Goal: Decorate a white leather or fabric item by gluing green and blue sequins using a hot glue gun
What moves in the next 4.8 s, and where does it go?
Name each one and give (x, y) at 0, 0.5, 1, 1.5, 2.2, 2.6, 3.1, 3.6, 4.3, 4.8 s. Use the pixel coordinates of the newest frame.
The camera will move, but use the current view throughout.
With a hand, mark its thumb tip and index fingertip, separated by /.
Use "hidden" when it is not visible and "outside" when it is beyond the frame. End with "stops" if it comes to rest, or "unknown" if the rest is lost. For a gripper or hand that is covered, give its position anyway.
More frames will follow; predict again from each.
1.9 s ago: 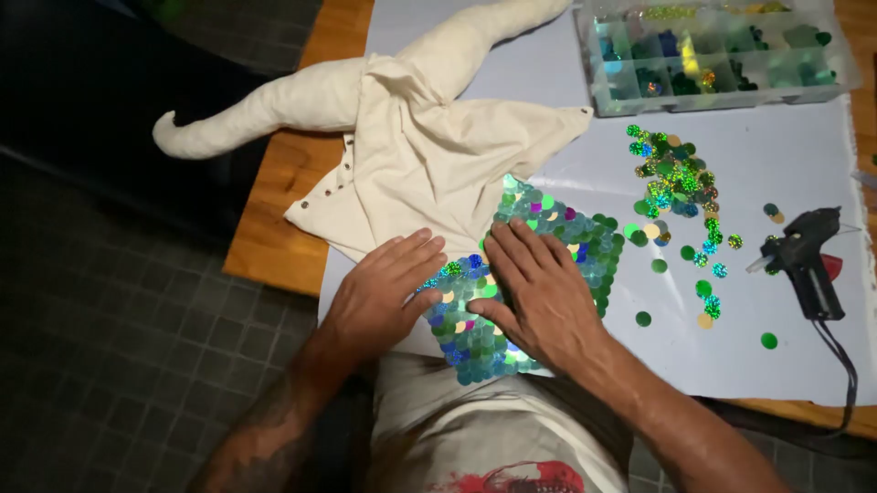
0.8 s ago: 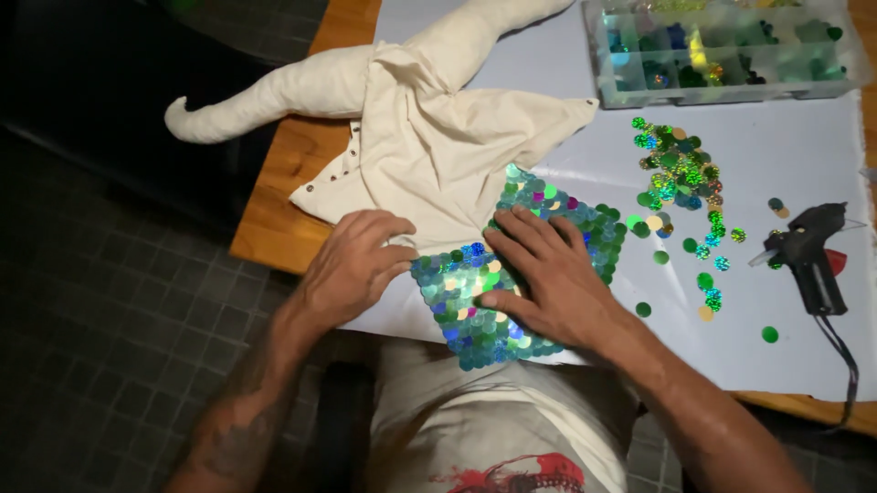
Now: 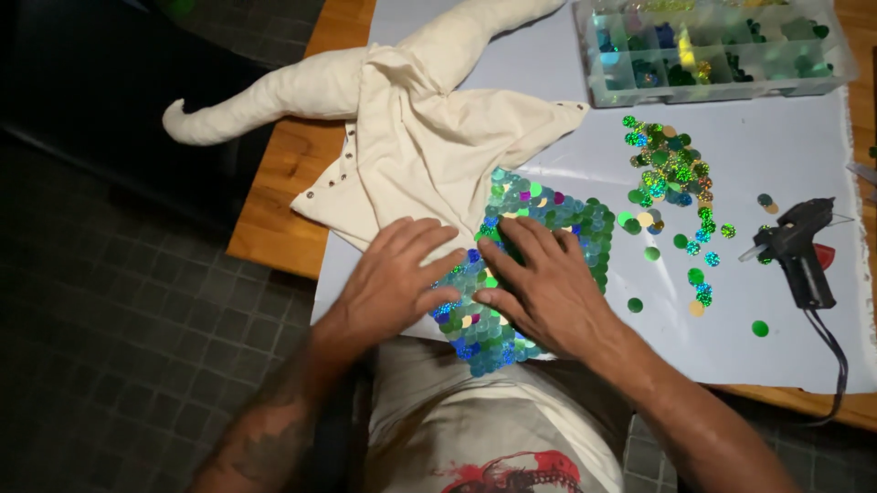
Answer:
left hand: (465, 297)/(463, 255) (476, 322)/(485, 267) (473, 321)/(485, 275) (489, 261)/(487, 251) (476, 256)/(476, 262) (461, 249)/(466, 250) (454, 247)/(459, 252) (452, 245)/(458, 251) (430, 313)/(434, 322) (521, 421)/(515, 422)
right hand: (476, 295)/(478, 242) (493, 286)/(492, 258) (500, 248)/(494, 233) (489, 287)/(487, 245) (509, 422)/(502, 351) (480, 357)/(471, 267) (477, 369)/(469, 286) (469, 369)/(459, 285) (544, 409)/(519, 407) (523, 429)/(516, 415)

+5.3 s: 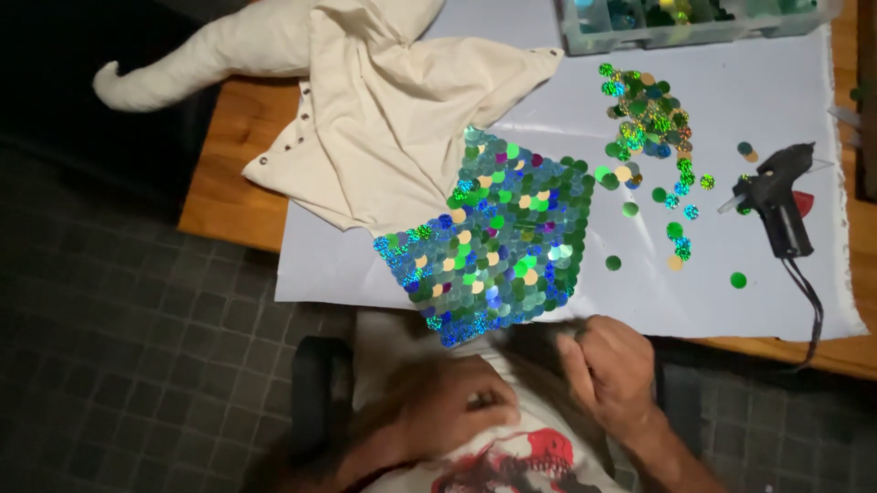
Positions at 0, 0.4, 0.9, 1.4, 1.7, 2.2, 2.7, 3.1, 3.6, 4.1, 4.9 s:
left hand: (515, 415)/(514, 412) (450, 324)/(478, 331) (454, 321)/(466, 339) (456, 315)/(486, 322) (466, 312)/(500, 316) (476, 305)/(512, 306) (511, 343)/(511, 341) (508, 353)/(521, 362) (520, 209)/(521, 190) (539, 198)/(531, 200) (389, 124)/(368, 96)
right hand: (566, 337)/(593, 370) (468, 377)/(464, 300) (474, 390)/(465, 322) (535, 418)/(526, 397) (525, 308)/(538, 263) (554, 295)/(563, 282) (566, 300)/(566, 288) (599, 295)/(606, 293) (571, 235)/(573, 212) (568, 203)/(565, 193) (538, 157)/(557, 138)

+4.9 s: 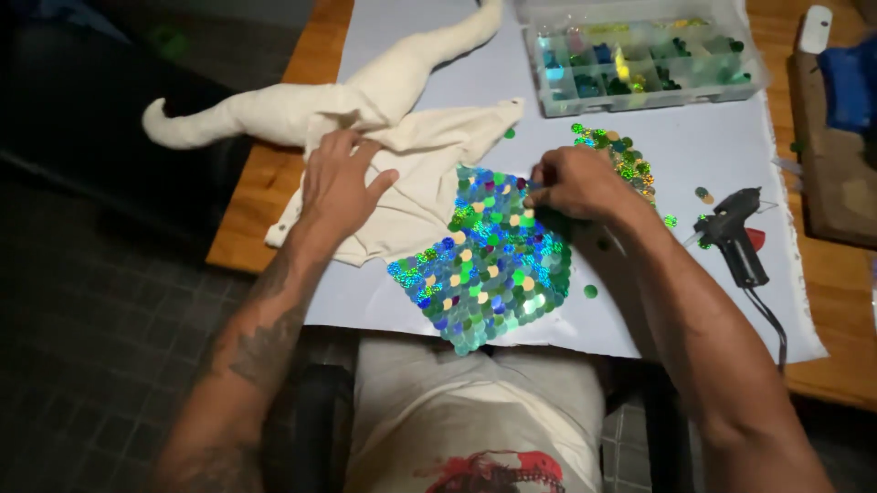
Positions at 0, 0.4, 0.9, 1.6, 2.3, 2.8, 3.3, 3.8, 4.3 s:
black hot glue gun: (730, 231) (730, 231) (730, 231) (734, 229) (767, 185) (762, 198) stops
left hand: (394, 174)/(377, 152) (393, 197)/(367, 176) (402, 170)/(368, 147) (480, 333)/(486, 261) (567, 235)/(561, 218) (585, 225)/(578, 207) (622, 172)/(626, 142) (635, 164)/(650, 151) (646, 163)/(644, 160)
right hand: (523, 202)/(539, 186) (526, 160)/(529, 148) (533, 164)/(532, 139) (722, 268)/(765, 239) (739, 198)/(757, 188) (733, 210)/(753, 204) (743, 210)/(761, 199) (748, 222)/(760, 200) (747, 218)/(761, 199)

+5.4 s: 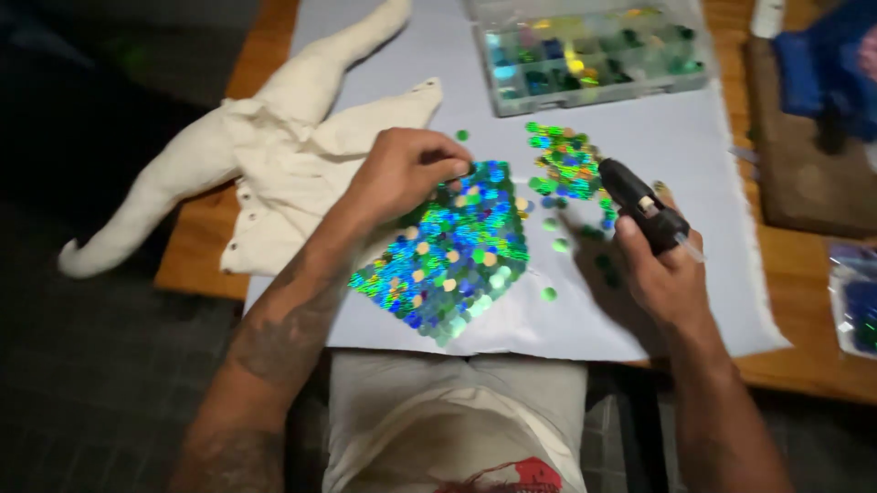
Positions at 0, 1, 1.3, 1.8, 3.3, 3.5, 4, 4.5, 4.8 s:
black hot glue gun: (644, 208) (435, 202) (435, 204) (420, 201) (462, 188) (467, 185) (547, 152) stops
glittery green sequin: (471, 167) hidden hidden hidden (394, 219) (392, 218) (387, 220) hidden hidden
left hand: (465, 166)/(472, 162) (347, 215)/(346, 222) (350, 217)/(351, 223) (364, 245)/(362, 251) (390, 219)/(388, 217) (389, 222)/(385, 213) (352, 240)/(388, 226) (344, 249)/(379, 218) (347, 247)/(380, 219)
right hand: (630, 220)/(631, 226) (430, 202)/(455, 248) (431, 203)/(457, 246) (409, 197)/(445, 236) (457, 180)/(463, 231) (469, 175)/(464, 227) (582, 139)/(522, 171) (587, 139)/(532, 168) (583, 139)/(520, 177)

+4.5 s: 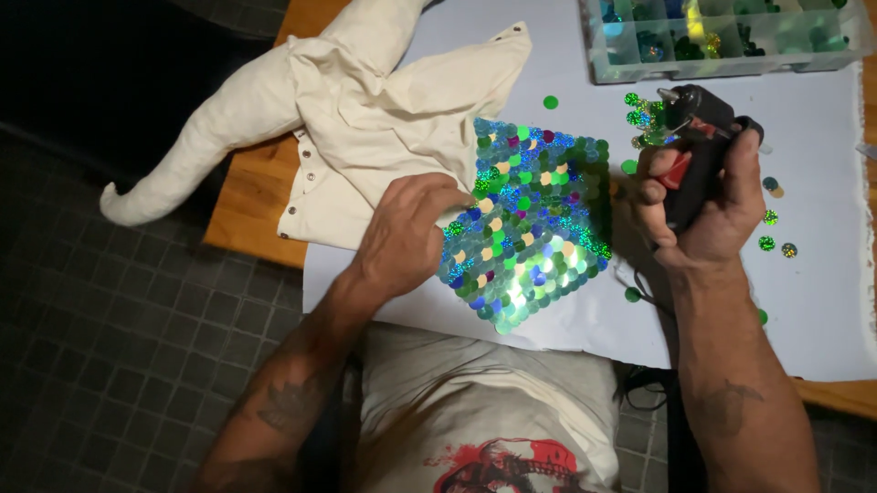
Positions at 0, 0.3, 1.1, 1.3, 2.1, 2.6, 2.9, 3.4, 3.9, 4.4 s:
black hot glue gun: (700, 147) (699, 150) (699, 147) (698, 150) (724, 143) (685, 157) (741, 136) (829, 126) (798, 125) (553, 190)
left hand: (422, 231)/(467, 201) (424, 227)/(467, 201) (431, 229)/(477, 207) (427, 229)/(451, 173) (544, 105)/(546, 102) (542, 95)/(551, 104) (526, 96)/(540, 112) (620, 183)/(642, 158) (638, 132)/(637, 155) (444, 190)/(451, 185)
right hand: (752, 139)/(669, 165) (750, 140)/(653, 175) (749, 140)/(669, 134) (749, 139)/(657, 166) (782, 138)/(690, 149) (719, 158)/(650, 148) (796, 136)/(730, 117) outside/(766, 140) (856, 131)/(744, 142) (548, 193)/(558, 227)

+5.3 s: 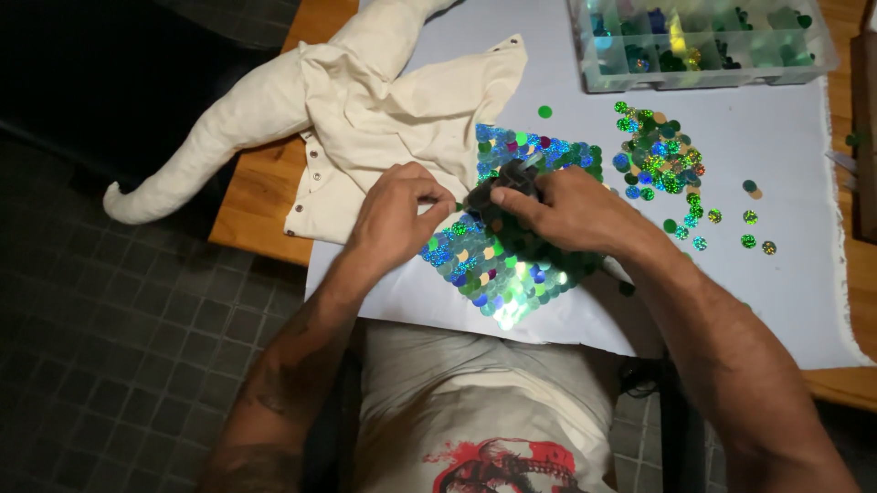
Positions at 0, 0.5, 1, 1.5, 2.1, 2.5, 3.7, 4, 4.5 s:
black hot glue gun: (504, 190) (529, 182) (573, 170) (641, 153) (876, 174) (861, 173) (777, 183) (608, 196) (500, 203)
round green sequin: (652, 236) (652, 236) (652, 236) (652, 236) (652, 236) (645, 238) hidden hidden (439, 214)
left hand: (447, 206)/(449, 204) (450, 208)/(450, 207) (456, 208)/(457, 206) (463, 212)/(457, 208) (579, 214)/(579, 219) (631, 244)/(646, 229) (603, 318)/(588, 342) (596, 341)/(573, 358) (435, 216)/(437, 211)
right hand: (494, 190)/(533, 231) (518, 173)/(533, 226) (583, 159)/(559, 209) (672, 143)/(605, 151) outside/(827, 185) outside/(804, 184) (823, 180)/(762, 166) (609, 200)/(606, 235) (488, 200)/(529, 242)

